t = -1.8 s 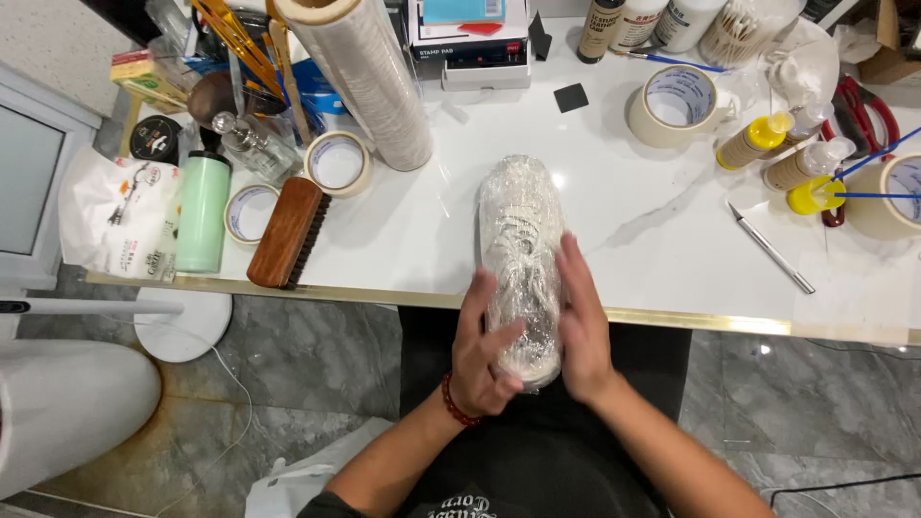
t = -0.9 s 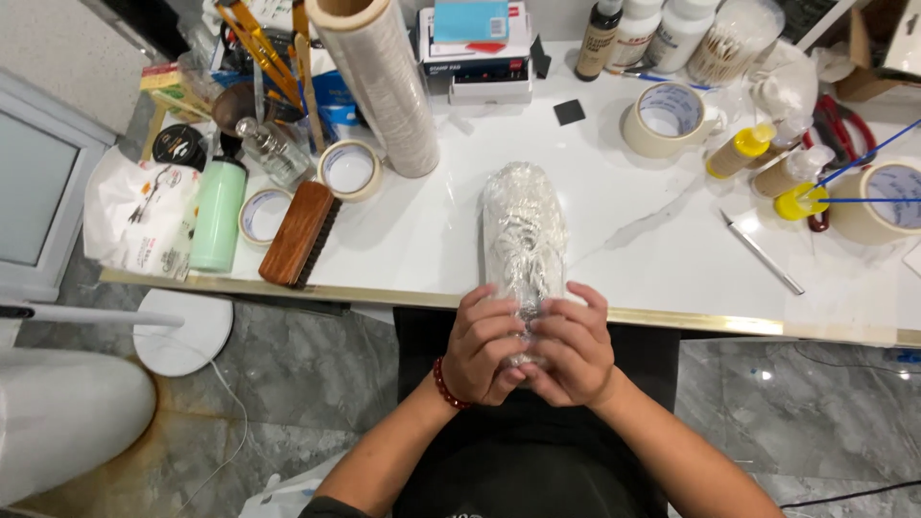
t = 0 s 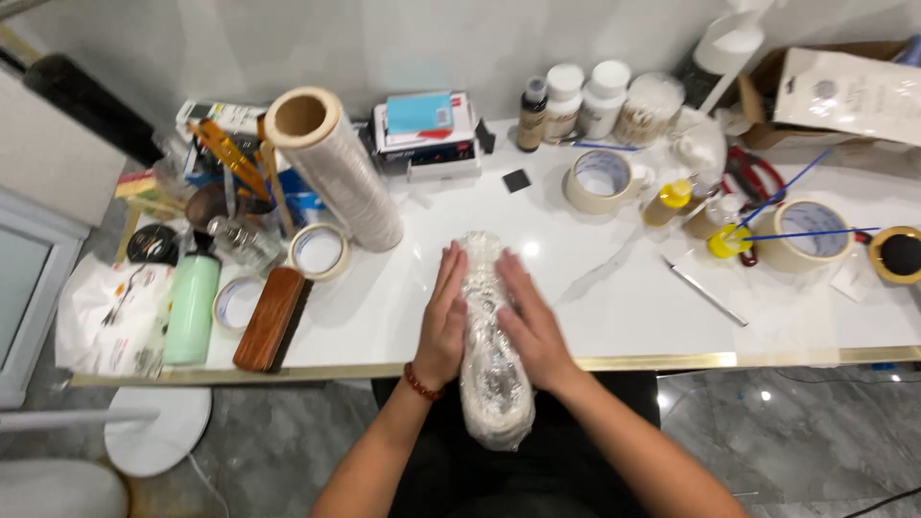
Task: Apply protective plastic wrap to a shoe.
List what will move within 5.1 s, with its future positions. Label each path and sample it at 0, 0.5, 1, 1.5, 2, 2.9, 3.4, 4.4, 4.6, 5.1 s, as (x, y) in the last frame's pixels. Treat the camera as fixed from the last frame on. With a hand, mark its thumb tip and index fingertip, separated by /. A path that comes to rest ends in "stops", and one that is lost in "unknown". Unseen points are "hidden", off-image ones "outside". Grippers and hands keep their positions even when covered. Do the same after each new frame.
plastic-wrapped white sneaker: (491, 340) (492, 344) (491, 345) (509, 346) (470, 358) (506, 306) (489, 307) (610, 380) (677, 252) outside
left hand: (459, 294)/(463, 249) (464, 293)/(457, 246) (464, 289)/(453, 246) (461, 290)/(444, 241) (406, 291)/(455, 275) (365, 305)/(378, 253) (343, 308)/(382, 260) (429, 321)/(480, 255) (427, 322)/(465, 259) (458, 340)/(457, 342)
right hand: (499, 311)/(498, 262) (504, 314)/(502, 272) (503, 315)/(504, 272) (534, 319)/(539, 258) (548, 340)/(534, 275) (617, 318)/(625, 269) (609, 303)/(603, 259) (702, 454)/(724, 371) (783, 339)/(817, 259) outside

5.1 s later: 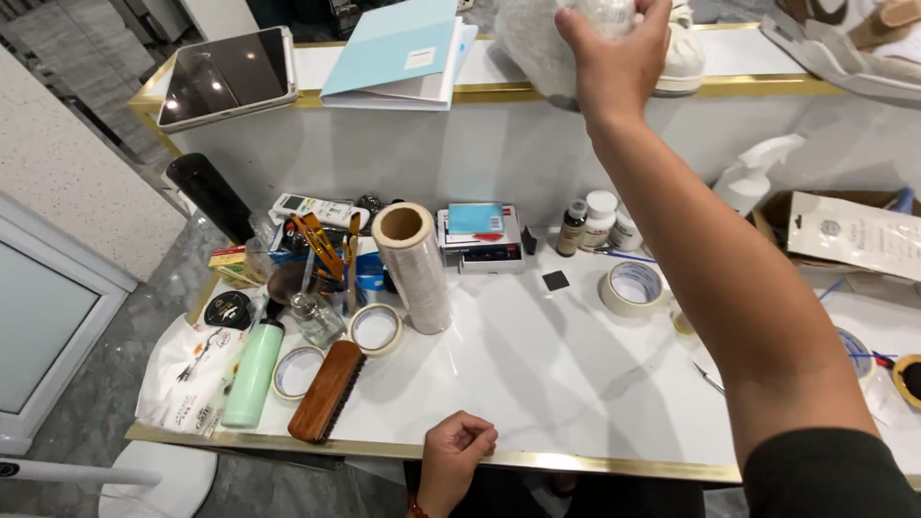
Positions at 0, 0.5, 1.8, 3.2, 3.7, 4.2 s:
white lace-up sneaker: (679, 55) (679, 55) (757, 54) (595, 450) (567, 456) (625, 463)
left hand: (492, 429)/(491, 430) (460, 428)/(449, 456) (463, 413)/(462, 423) (561, 460)/(575, 422) (510, 467)/(523, 455) (594, 474)/(604, 477)
right hand: (565, 16)/outside (632, 23)/outside (731, 53)/(757, 25) (607, 476)/(592, 369) (719, 445)/(705, 355) (710, 451)/(700, 428)

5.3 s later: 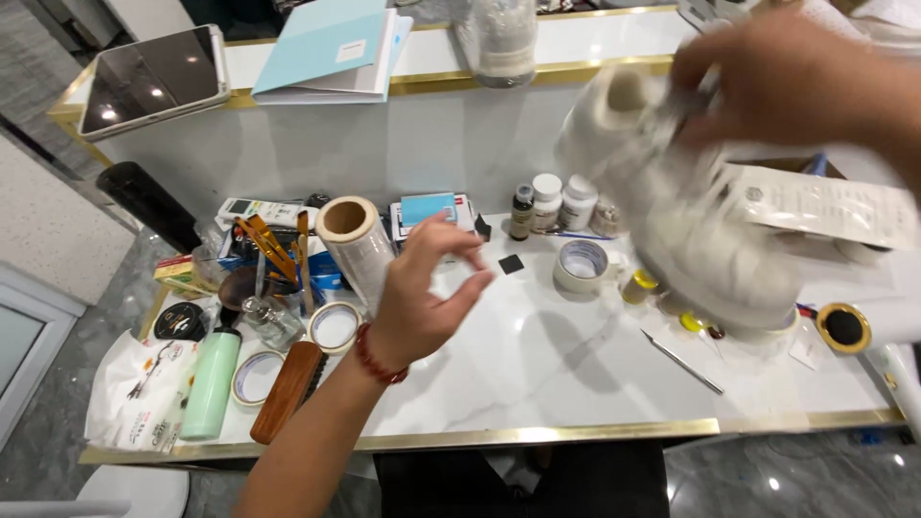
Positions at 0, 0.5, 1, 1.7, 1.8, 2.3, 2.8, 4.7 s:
white lace-up sneaker: (676, 201) (656, 128) (631, 37) stops
left hand: (490, 277)/(479, 247) (351, 302)/(343, 280) (366, 299)/(354, 278) (459, 357)/(454, 339) (453, 367)/(448, 351) (424, 411)/(421, 401) (422, 408)/(415, 424) (268, 404)/(238, 406)

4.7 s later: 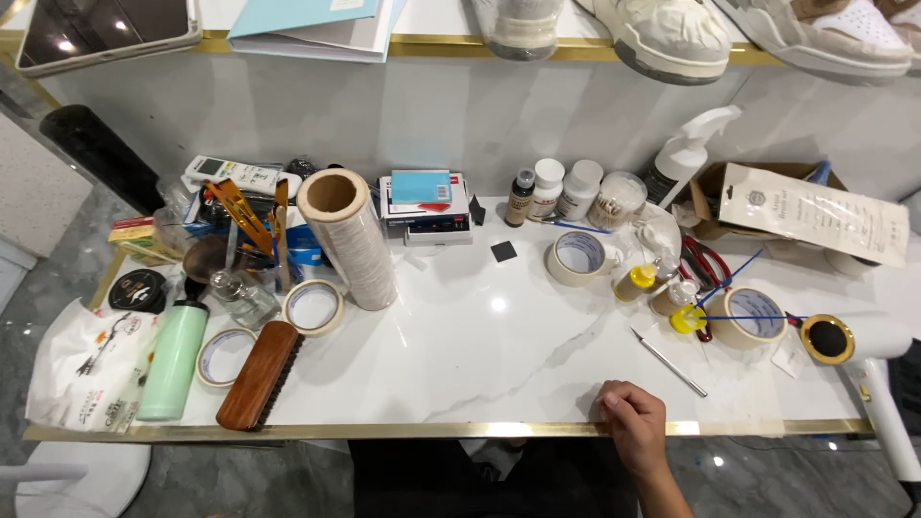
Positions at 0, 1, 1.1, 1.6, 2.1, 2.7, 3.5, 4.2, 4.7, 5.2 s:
roll of clear plastic wrap: (350, 239) (451, 434) (451, 463) (462, 439) (481, 382) (438, 375) (430, 367) (360, 420) (379, 366) (363, 367)
left hand: (243, 435)/(205, 436) (439, 380)/(410, 309) (444, 394)/(420, 331) (464, 361)/(433, 325) (498, 328)/(468, 287) (434, 364)/(436, 326) (400, 377)/(445, 330) (287, 415)/(375, 356) (351, 325)/(397, 324) (363, 328)/(378, 330)
right hand: (611, 396)/(605, 407) (479, 414)/(479, 381) (485, 427)/(481, 412) (505, 396)/(497, 402) (536, 352)/(529, 359) (533, 351)/(525, 357) (558, 262)/(558, 275) (627, 190)/(624, 217) (665, 311)/(665, 320) (608, 339)/(617, 335)

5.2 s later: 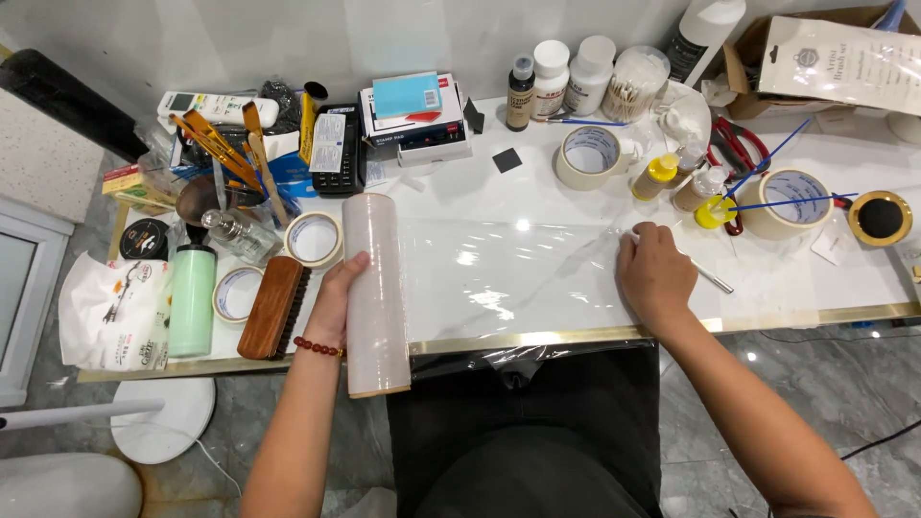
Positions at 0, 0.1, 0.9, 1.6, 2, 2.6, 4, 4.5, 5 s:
white lace-up sneaker: hidden hidden hidden hidden hidden hidden outside outside (754, 5)
roll of clear plastic wrap: (376, 295) (378, 296) (368, 290) (365, 298) (356, 299) (347, 296) (309, 307) (309, 307) (317, 295)
left hand: (362, 254)/(382, 256) (367, 257)/(381, 254) (351, 255)/(364, 245) (377, 268)/(353, 256) (356, 266)/(332, 225) (374, 287)/(332, 225) (326, 293)/(283, 239) (326, 294)/(285, 241) (331, 289)/(293, 235)
right hand: (627, 237)/(637, 232) (623, 240)/(631, 224) (542, 261)/(551, 223) (542, 271)/(554, 221) (542, 271)/(554, 219) (543, 269)/(555, 219) outside unknown

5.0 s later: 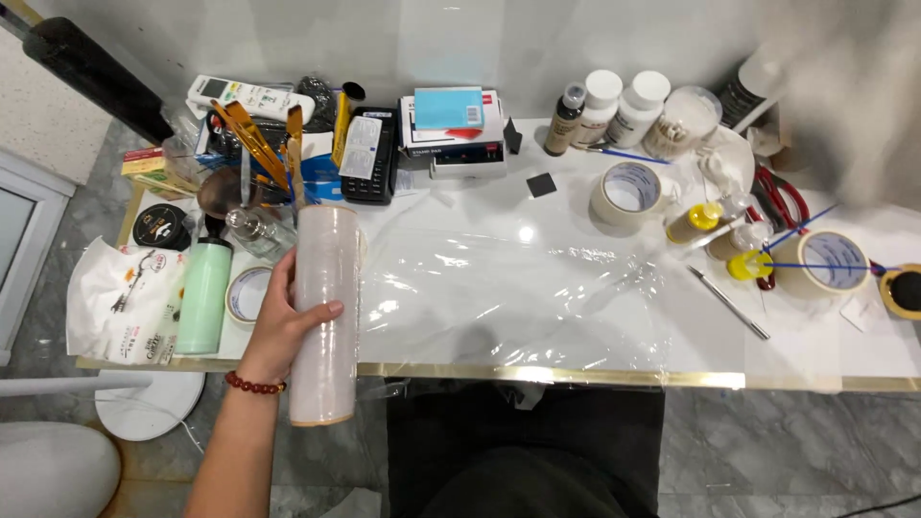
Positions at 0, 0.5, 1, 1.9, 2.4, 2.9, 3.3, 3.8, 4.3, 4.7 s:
white lace-up sneaker: (856, 101) (502, 316) (500, 320) (506, 315) stops
roll of clear plastic wrap: (325, 314) (322, 317) (323, 320) (324, 325) (338, 321) (346, 324) stops
left hand: (340, 310)/(305, 247) (334, 313)/(304, 252) (329, 313)/(305, 255) (331, 315)/(303, 263) (359, 317)/(306, 260) (372, 324)/(337, 266) stops
right hand: (762, 150)/(769, 93) (531, 342)/(524, 319) (487, 348)/(474, 331) (658, 382)/(681, 393) (671, 390)/(674, 388) (678, 385)/(688, 380) (657, 352)/(668, 348) (571, 285)/(579, 275) (617, 279)/(603, 253) (653, 263)/(659, 251)

